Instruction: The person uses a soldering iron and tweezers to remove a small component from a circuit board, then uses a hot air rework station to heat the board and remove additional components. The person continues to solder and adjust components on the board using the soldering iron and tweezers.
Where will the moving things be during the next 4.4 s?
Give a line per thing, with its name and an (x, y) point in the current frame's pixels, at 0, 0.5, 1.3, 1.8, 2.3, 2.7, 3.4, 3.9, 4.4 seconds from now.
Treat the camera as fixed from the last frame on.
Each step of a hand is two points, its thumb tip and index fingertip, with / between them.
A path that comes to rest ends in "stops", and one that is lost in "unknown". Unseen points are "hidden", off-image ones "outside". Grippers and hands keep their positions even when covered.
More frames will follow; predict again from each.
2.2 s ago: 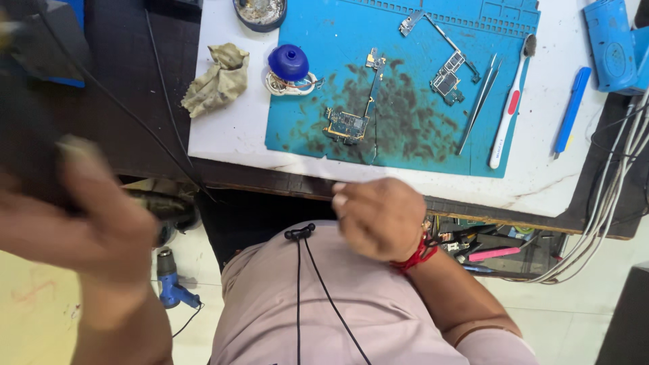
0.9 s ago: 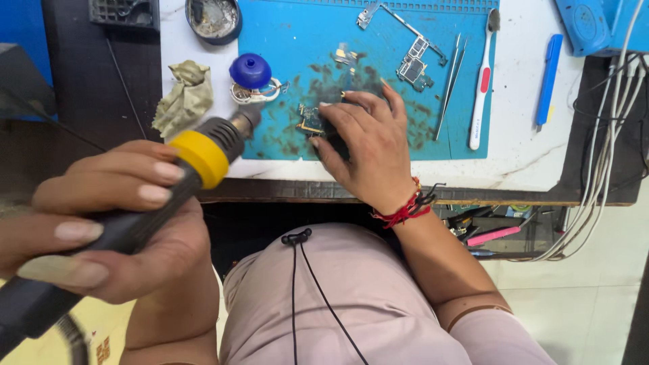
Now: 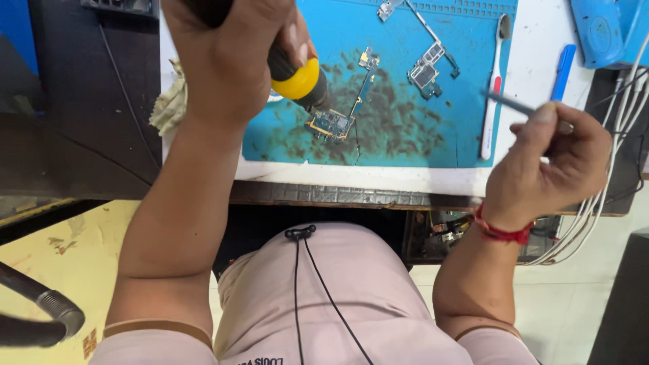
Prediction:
metal tweezers: (527, 109) (454, 149) (386, 140) stops
left hand: outside/(281, 30) outside/(267, 37) outside/(270, 42) outside/(267, 40) outside/(267, 43) stops
right hand: (540, 108)/(541, 108) (431, 138)/(436, 127) (359, 137)/(365, 123) stops

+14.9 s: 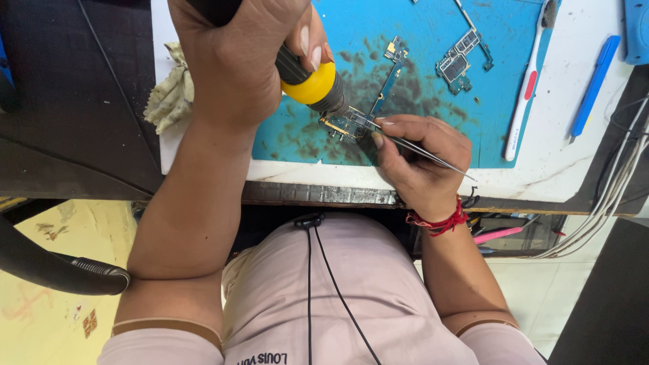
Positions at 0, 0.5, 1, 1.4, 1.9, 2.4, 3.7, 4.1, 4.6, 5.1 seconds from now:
black hot air gun with yellow collar: (284, 56) (294, 60) (305, 59) (302, 58) (304, 58) (299, 57) (307, 55) stops
left hand: outside/(293, 40) outside/(309, 55) (335, 9)/(328, 56) (331, 10)/(323, 55) (338, 10)/(325, 66) (327, 6)/(322, 61) outside/(335, 57) outside/(337, 61) outside/(338, 57) outside/(337, 55)

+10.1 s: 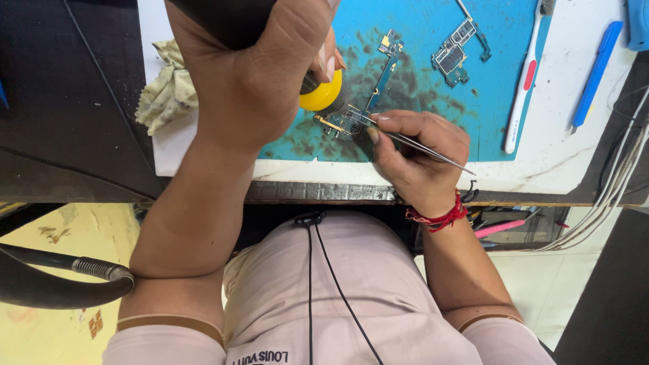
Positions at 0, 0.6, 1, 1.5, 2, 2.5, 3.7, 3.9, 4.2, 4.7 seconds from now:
black hot air gun with yellow collar: (288, 54) (284, 54) (279, 54) (260, 52) (204, 50) (194, 47) outside outside outside outside
left hand: outside/(320, 53) outside/(317, 53) outside/(311, 46) outside/(288, 48) (102, 25)/(220, 43) outside/(211, 21) outside outside outside/(40, 133) (341, 161)/(293, 116)
right hand: (373, 132)/(382, 122) (377, 132)/(384, 124) (375, 135)/(384, 126) (375, 134)/(383, 124) (378, 135)/(385, 124) (374, 134)/(381, 123) (382, 125)/(392, 115) (380, 126)/(390, 115) (381, 126)/(392, 115) (391, 124)/(404, 106)

